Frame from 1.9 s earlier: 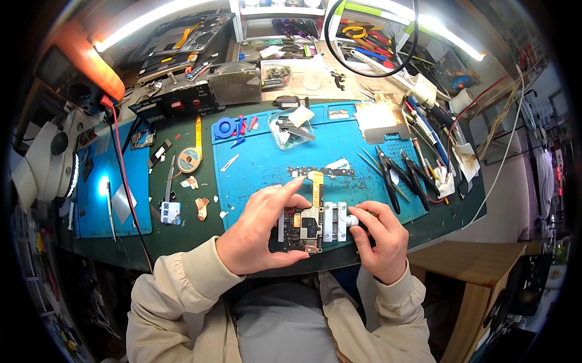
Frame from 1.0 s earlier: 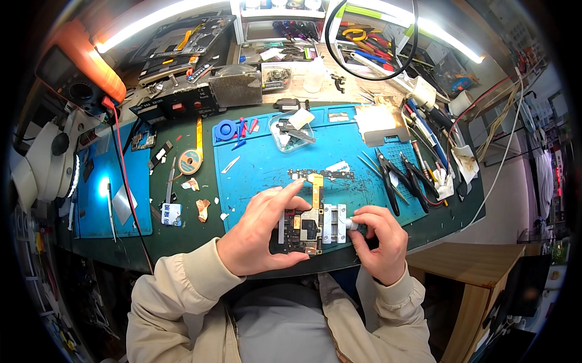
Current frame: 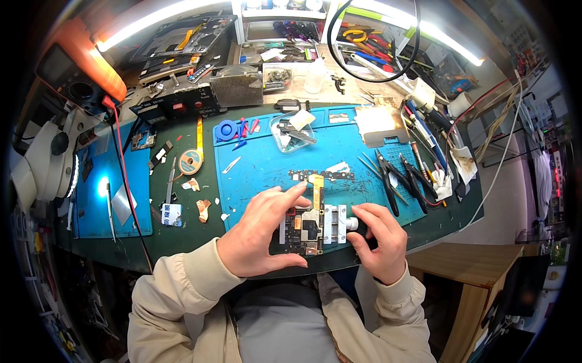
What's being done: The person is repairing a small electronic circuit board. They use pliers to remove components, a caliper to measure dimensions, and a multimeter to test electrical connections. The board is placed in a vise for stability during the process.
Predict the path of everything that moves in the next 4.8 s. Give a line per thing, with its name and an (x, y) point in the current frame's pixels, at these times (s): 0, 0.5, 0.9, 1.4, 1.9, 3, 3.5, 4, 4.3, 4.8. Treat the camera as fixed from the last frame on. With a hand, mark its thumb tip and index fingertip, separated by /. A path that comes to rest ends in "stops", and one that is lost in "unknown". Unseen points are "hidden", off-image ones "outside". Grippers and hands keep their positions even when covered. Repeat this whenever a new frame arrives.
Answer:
silver metal board vise: (329, 225) (329, 225) (327, 225) (316, 224) (314, 224) (325, 223) (316, 224) (316, 224) (324, 221) (326, 222)
left hand: (302, 264)/(308, 185) (303, 266)/(305, 185) (304, 269)/(303, 182) (276, 254)/(279, 189) (274, 252)/(277, 189) (293, 268)/(311, 226) (286, 286)/(286, 255) (281, 302)/(285, 275) (301, 269)/(301, 227) (293, 272)/(308, 240)

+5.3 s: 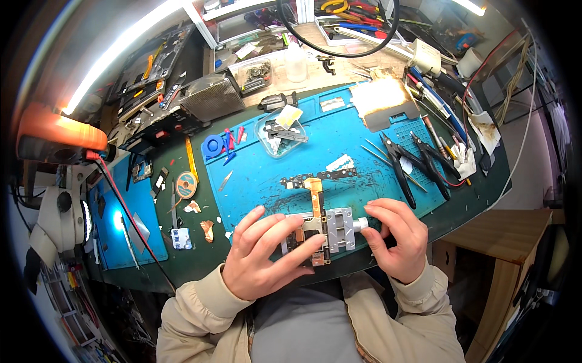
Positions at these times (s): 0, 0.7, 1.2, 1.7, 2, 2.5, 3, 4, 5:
silver metal board vise: (331, 230) (317, 231) (321, 223) (319, 243) (319, 243) (319, 243) (319, 243) (322, 224) (320, 276)
phone circuit board with flex cable: (311, 241) (309, 234) (310, 226) (309, 250) (309, 250) (309, 250) (309, 250) (314, 230) (322, 288)
silver tweezers: (128, 241) (128, 241) (128, 241) (128, 241) (128, 241) (128, 241) (128, 241) (128, 241) (181, 256)
left hand: (309, 269)/(319, 241) (292, 243)/(285, 191) (295, 232)/(294, 189) (275, 264)/(261, 244) (263, 292)/(257, 279) (213, 257)/(200, 253) (234, 254)/(226, 249) (251, 281)/(246, 279) (191, 260)/(181, 244)
right hand: (364, 229)/(370, 210) (369, 231)/(362, 197) (364, 216)/(363, 203) (392, 232)/(393, 209) (339, 320)/(331, 308) (388, 266)/(389, 259) (358, 282)/(357, 276) (356, 231)/(349, 185) (339, 295)/(381, 255)

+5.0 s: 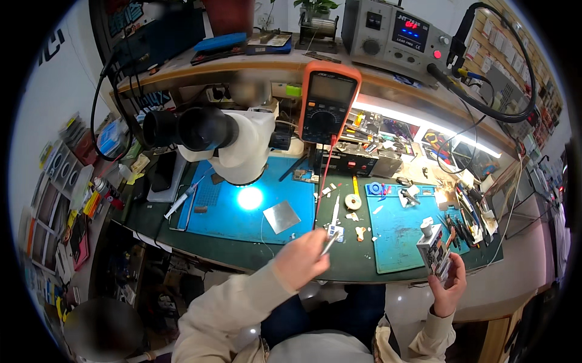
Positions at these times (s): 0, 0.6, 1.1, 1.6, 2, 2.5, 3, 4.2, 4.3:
silver metal board vise: (435, 251) (238, 216) (239, 188) (236, 193) (250, 194) stops
phone circuit board with flex cable: (439, 252) (232, 214) (234, 186) (235, 189) (250, 190) stops
silver tweezers: (329, 243) (355, 239) stops
left hand: (324, 253)/(324, 237) (264, 318)/(263, 306) (228, 256)/(199, 224) (250, 218)/(228, 167) (255, 212)/(246, 166) (209, 292)/(202, 282) (222, 329)/(218, 324) (295, 290)/(295, 278) (289, 287)/(289, 278)
right hand: (429, 278)/(450, 253) (245, 234)/(262, 210) (270, 203)/(273, 196) (319, 187)/(323, 189) (343, 188)/(348, 178) (378, 325)/(379, 323) (343, 317)/(344, 317) (336, 199)/(339, 195) (336, 199)/(338, 196)

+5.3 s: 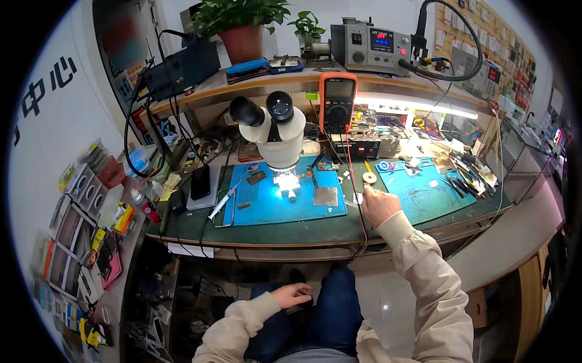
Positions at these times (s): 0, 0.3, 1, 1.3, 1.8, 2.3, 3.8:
thin metal scalpel: (357, 200) (356, 190) (347, 196) (339, 192) (339, 193) (339, 195) hidden
left hand: (307, 298)/(310, 288) (242, 194)/(247, 187) (266, 170)/(268, 161) (278, 132)/(280, 123) (281, 133)/(283, 125) (282, 134)/(284, 124) (287, 184)/(292, 162)
right hand: (362, 194)/(366, 194) (355, 193)/(349, 186) (327, 187)/(328, 178) (327, 186)/(325, 182) (327, 185)/(323, 182) (327, 186)/(323, 183) (319, 187)/(316, 175)

